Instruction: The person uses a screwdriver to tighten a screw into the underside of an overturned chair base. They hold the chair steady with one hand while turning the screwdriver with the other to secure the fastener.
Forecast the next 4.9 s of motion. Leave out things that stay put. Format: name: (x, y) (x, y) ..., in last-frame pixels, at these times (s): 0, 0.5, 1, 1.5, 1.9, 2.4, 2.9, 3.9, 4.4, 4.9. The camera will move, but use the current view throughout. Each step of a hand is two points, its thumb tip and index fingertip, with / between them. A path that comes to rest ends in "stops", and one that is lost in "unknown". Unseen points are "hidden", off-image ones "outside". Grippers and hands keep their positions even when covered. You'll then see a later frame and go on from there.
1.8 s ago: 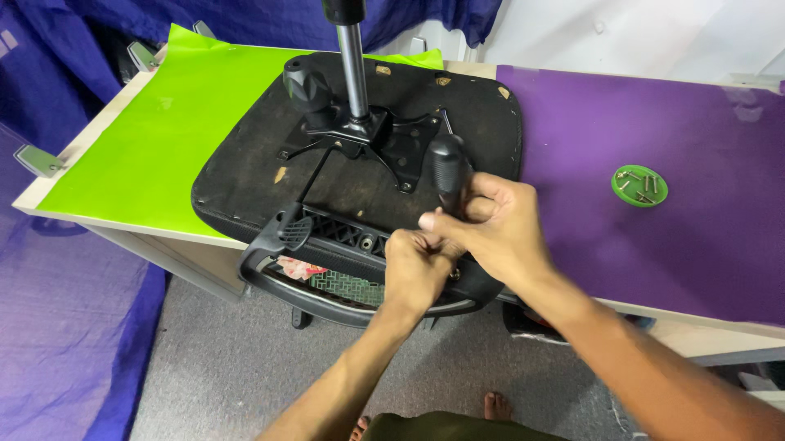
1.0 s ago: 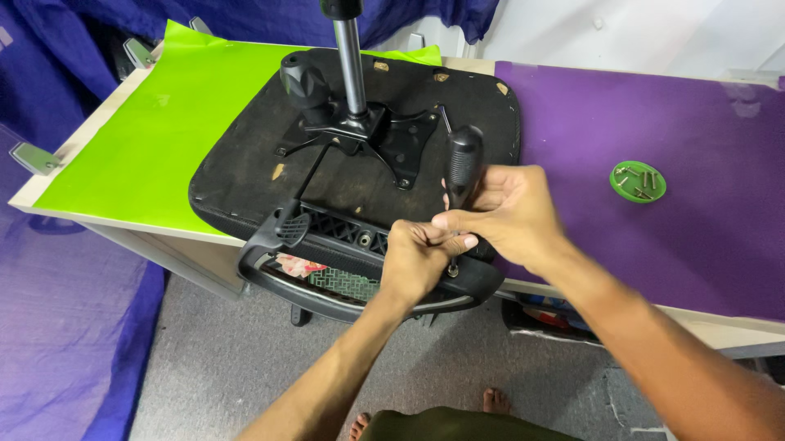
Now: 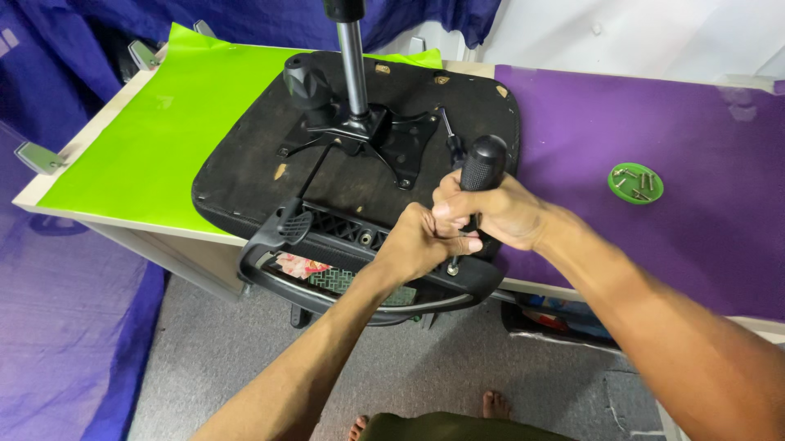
large screwdriver with ribbed black handle: (473, 202) (519, 178) (519, 189) (492, 199) (475, 202) (467, 210) (463, 197) (477, 204) (465, 195) (465, 192)
left hand: (474, 243)/(461, 248) (451, 271)/(452, 259) (452, 281)/(452, 271) (464, 253)/(459, 241) (471, 246)/(446, 257) (474, 251)/(472, 251) (463, 238)/(460, 242) (489, 234)/(503, 234) (484, 216)/(483, 207) (489, 211)/(471, 192)
right hand: (437, 210)/(468, 212) (503, 123)/(525, 147) (498, 143)/(517, 163) (459, 162)/(486, 183) (433, 192)/(449, 205) (456, 239)/(448, 210) (431, 213)/(458, 178) (437, 203)/(475, 216) (409, 194)/(447, 190) (418, 178)/(447, 164)

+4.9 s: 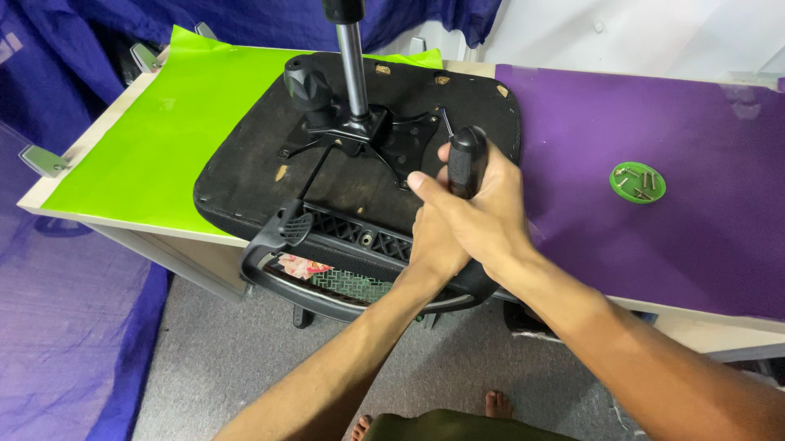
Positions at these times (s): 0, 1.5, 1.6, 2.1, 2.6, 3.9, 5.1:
large screwdriver with ribbed black handle: (462, 192) (460, 191) (460, 192) (457, 195) (459, 202) (465, 185) (474, 181)
left hand: (488, 210)/(469, 192) (483, 211)/(473, 198) (481, 210)/(468, 200) (479, 211)/(478, 197) (492, 233)/(492, 236) (491, 230)/(493, 227) (479, 229)/(468, 222)
right hand: (416, 178)/(444, 165) (420, 180)/(438, 163) (402, 181)/(436, 166) (410, 178)/(421, 172) (424, 202)/(449, 205) (432, 198)/(466, 189) (433, 147)/(453, 154)

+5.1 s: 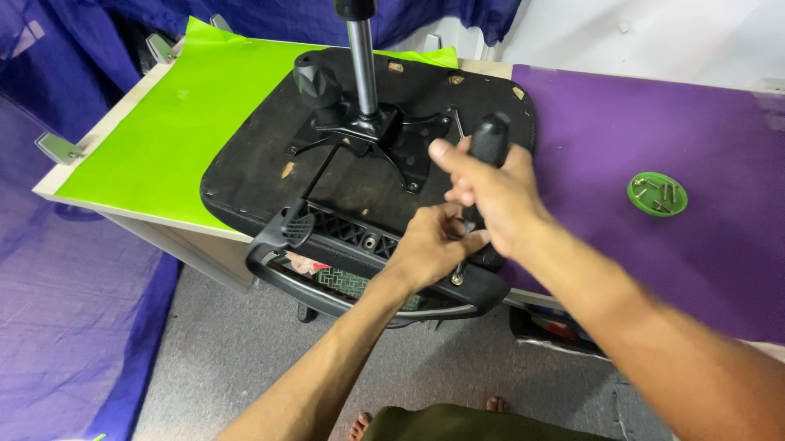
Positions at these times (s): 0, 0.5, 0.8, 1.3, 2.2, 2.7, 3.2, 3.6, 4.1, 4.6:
large screwdriver with ribbed black handle: (477, 194) (528, 206) (518, 190) (477, 203) (457, 202) (453, 210) stops
smaller black-handled flathead screwdriver: (462, 136) (462, 136) (462, 136) (462, 136) (462, 136) (464, 116) (484, 178) (484, 195) (491, 202) (496, 202)
left hand: (484, 237)/(473, 229) (452, 279)/(453, 260) (443, 216)/(441, 211) (402, 201)/(399, 184) (418, 219)/(413, 196) (421, 187)/(411, 156) (466, 220)/(478, 210) (479, 236)/(483, 227) (472, 240)/(478, 226) (464, 248)/(473, 233)
right hand: (439, 153)/(460, 161) (546, 145)/(551, 161) (550, 147)/(535, 161) (495, 204)/(510, 194) (456, 183)/(477, 177) (517, 109)/(510, 96) (502, 129)/(499, 121) (469, 157)/(479, 135) (481, 163)/(493, 153) (482, 166)/(501, 144)

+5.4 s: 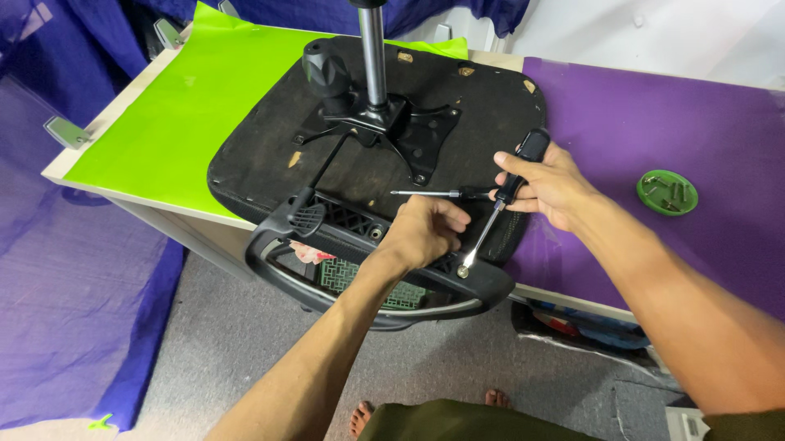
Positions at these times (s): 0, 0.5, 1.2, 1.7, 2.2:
smaller black-handled flathead screwdriver: (505, 196) (492, 191) (474, 202) (486, 215) (547, 232)
left hand: (457, 249)/(470, 225) (444, 298)/(461, 249) (469, 258)/(476, 249) (465, 270)/(455, 258) (431, 284)/(447, 253)
right hand: (498, 157)/(512, 154) (479, 155)/(496, 125) (438, 206)/(445, 159) (451, 183)/(483, 205) (469, 226)/(484, 211)

